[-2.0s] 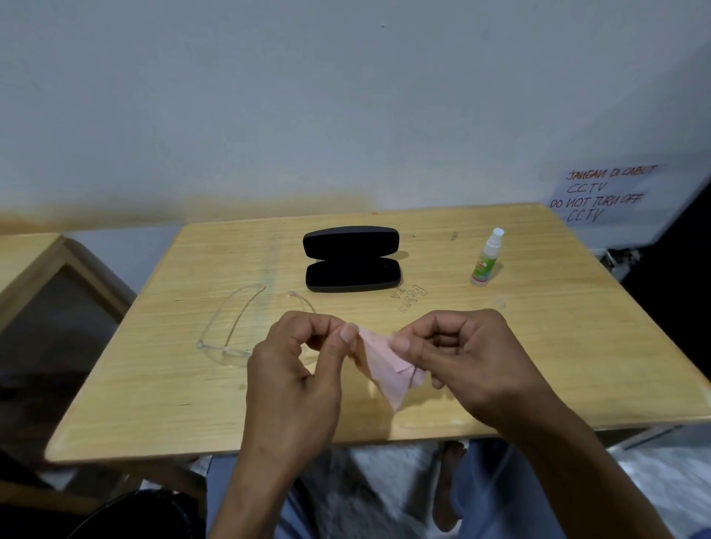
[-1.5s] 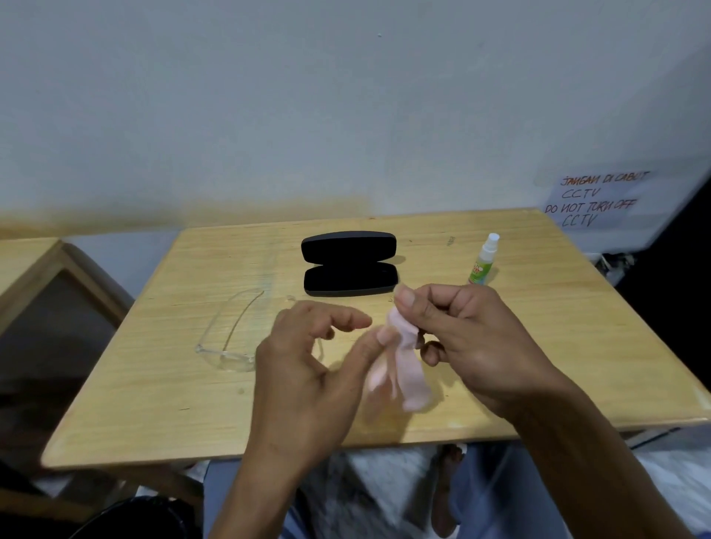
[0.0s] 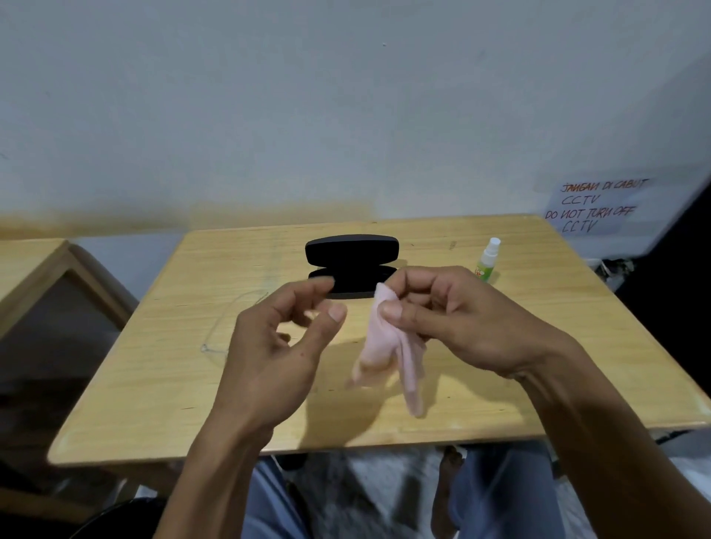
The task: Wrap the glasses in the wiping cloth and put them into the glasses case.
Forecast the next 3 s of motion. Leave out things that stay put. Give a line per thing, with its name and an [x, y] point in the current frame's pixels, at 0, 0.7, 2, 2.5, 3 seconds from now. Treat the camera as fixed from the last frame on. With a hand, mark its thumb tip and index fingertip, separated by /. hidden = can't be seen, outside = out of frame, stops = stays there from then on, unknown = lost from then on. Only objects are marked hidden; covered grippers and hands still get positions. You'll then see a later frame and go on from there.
pink wiping cloth: [391, 347] [404, 337] [401, 304] [399, 345] [398, 356]
left hand: [350, 308]/[340, 285] [358, 301]/[354, 312] [338, 253]/[337, 269] [350, 387]/[349, 394] [346, 391]/[346, 400]
right hand: [383, 306]/[382, 317] [420, 312]/[425, 321] [461, 251]/[462, 260] [460, 378]/[463, 382] [456, 395]/[457, 396]

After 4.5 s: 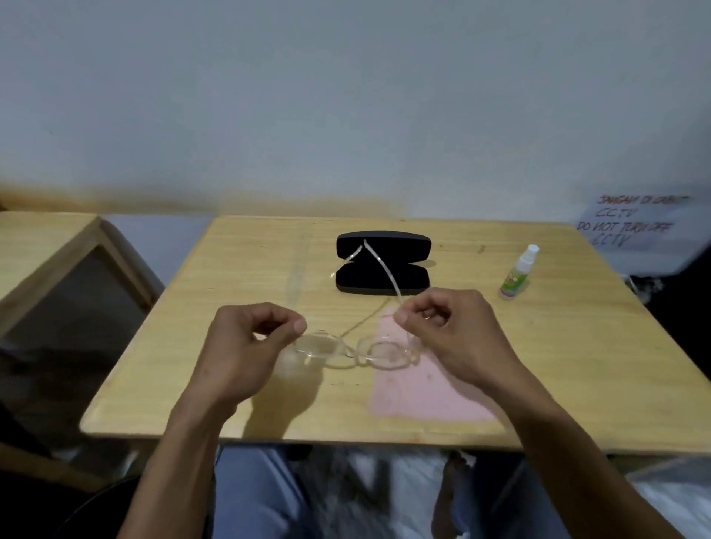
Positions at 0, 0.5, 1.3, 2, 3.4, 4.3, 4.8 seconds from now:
pink wiping cloth: [420, 380] [420, 380] [420, 380] [424, 366] [429, 379] [428, 359] [427, 357]
clear-framed glasses: [358, 348] [441, 358] [437, 344] stops
left hand: [303, 320]/[305, 322] [374, 346]/[380, 349] [346, 318]/[350, 315] [383, 303]/[376, 315] [353, 357]/[351, 361] [377, 353]/[374, 350] [369, 345]/[371, 355]
right hand: [398, 314]/[401, 316] [481, 350]/[484, 350] [501, 323]/[496, 325] [453, 309]/[456, 315] [499, 386]/[504, 388] [476, 363]/[482, 359] [474, 355]/[471, 354]

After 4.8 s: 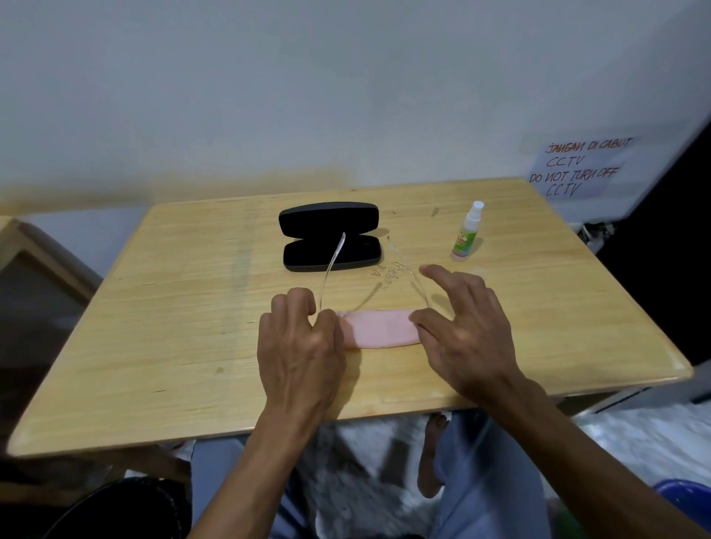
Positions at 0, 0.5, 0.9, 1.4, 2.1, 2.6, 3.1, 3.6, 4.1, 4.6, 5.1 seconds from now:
pink wiping cloth: [379, 329] [377, 329] [375, 329] [378, 328] [377, 330] [371, 317] [331, 243] [331, 248] stops
clear-framed glasses: [375, 310] [376, 313] [373, 312] [378, 325] [377, 330] [370, 317] [330, 244] [331, 250] stops
left hand: [318, 324]/[320, 334] [317, 320]/[313, 307] [319, 316]/[320, 314] [347, 318]/[349, 314] [336, 333]/[341, 320] [332, 322]/[334, 316] [297, 245]/[298, 244] [301, 249]/[301, 249] [301, 252]/[299, 253] [282, 225]/[269, 222] [288, 203]/[285, 220]
right hand: [426, 321]/[423, 320] [434, 324]/[433, 311] [424, 314]/[419, 312] [410, 333]/[418, 325] [421, 335]/[419, 320] [413, 320]/[415, 315] [368, 244]/[370, 242] [365, 250]/[367, 248] [368, 249]/[366, 244] [379, 214]/[386, 213] [367, 201]/[369, 214]

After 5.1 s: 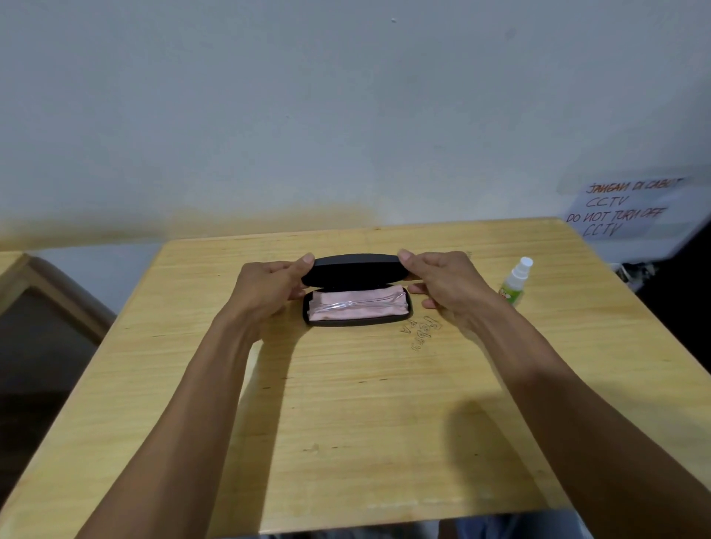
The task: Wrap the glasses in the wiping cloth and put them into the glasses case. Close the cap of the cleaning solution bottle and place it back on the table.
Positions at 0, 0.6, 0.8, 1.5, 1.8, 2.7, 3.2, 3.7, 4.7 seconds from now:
black glasses case: [357, 288] [356, 290] [356, 293] [357, 297] [357, 301] [358, 307] [351, 257] [341, 231] [343, 232]
left hand: [312, 253]/[307, 268] [312, 265]/[310, 277] [314, 270]/[311, 278] [309, 293]/[308, 280] [311, 302]/[311, 284] [328, 329]/[309, 292] [322, 266]/[306, 243] [319, 238]/[302, 219] [348, 283]/[333, 261]
right hand: [399, 251]/[398, 262] [398, 261]/[396, 270] [402, 269]/[397, 274] [406, 290]/[402, 277] [408, 294]/[404, 278] [392, 325]/[402, 285] [383, 267]/[395, 238] [364, 237]/[375, 215] [409, 296]/[411, 274]

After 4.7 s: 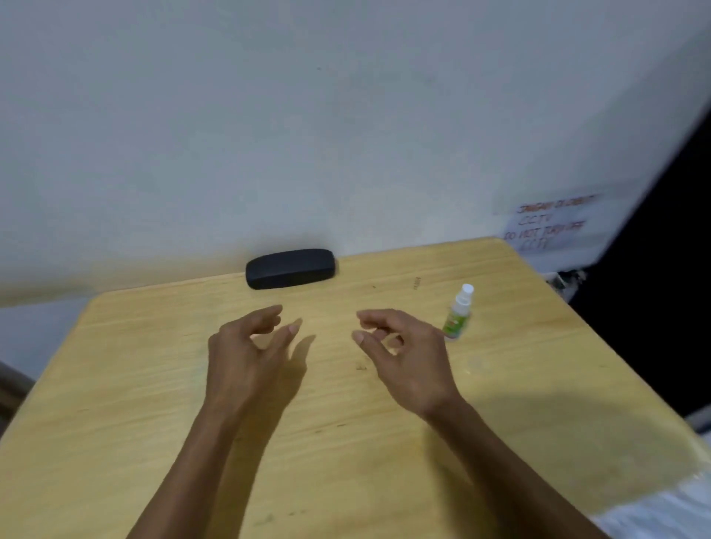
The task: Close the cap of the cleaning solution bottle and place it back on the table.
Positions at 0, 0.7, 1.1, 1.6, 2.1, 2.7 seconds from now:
small spray bottle with green label: [458, 312] [459, 311] [451, 323] [438, 376] [452, 397] [411, 346]
clear bottle cap: [475, 365] [474, 362] [503, 357] [461, 349] [452, 364] [424, 319]
left hand: [296, 327]/[280, 305] [472, 318]/[451, 299] [460, 332]/[457, 316] [445, 396]/[442, 372] [459, 407]/[460, 395] [393, 372]/[359, 337]
right hand: [358, 335]/[359, 312] [470, 370]/[471, 351] [498, 363]/[505, 351] [463, 359]/[460, 337] [457, 372]/[447, 349] [419, 334]/[422, 307]

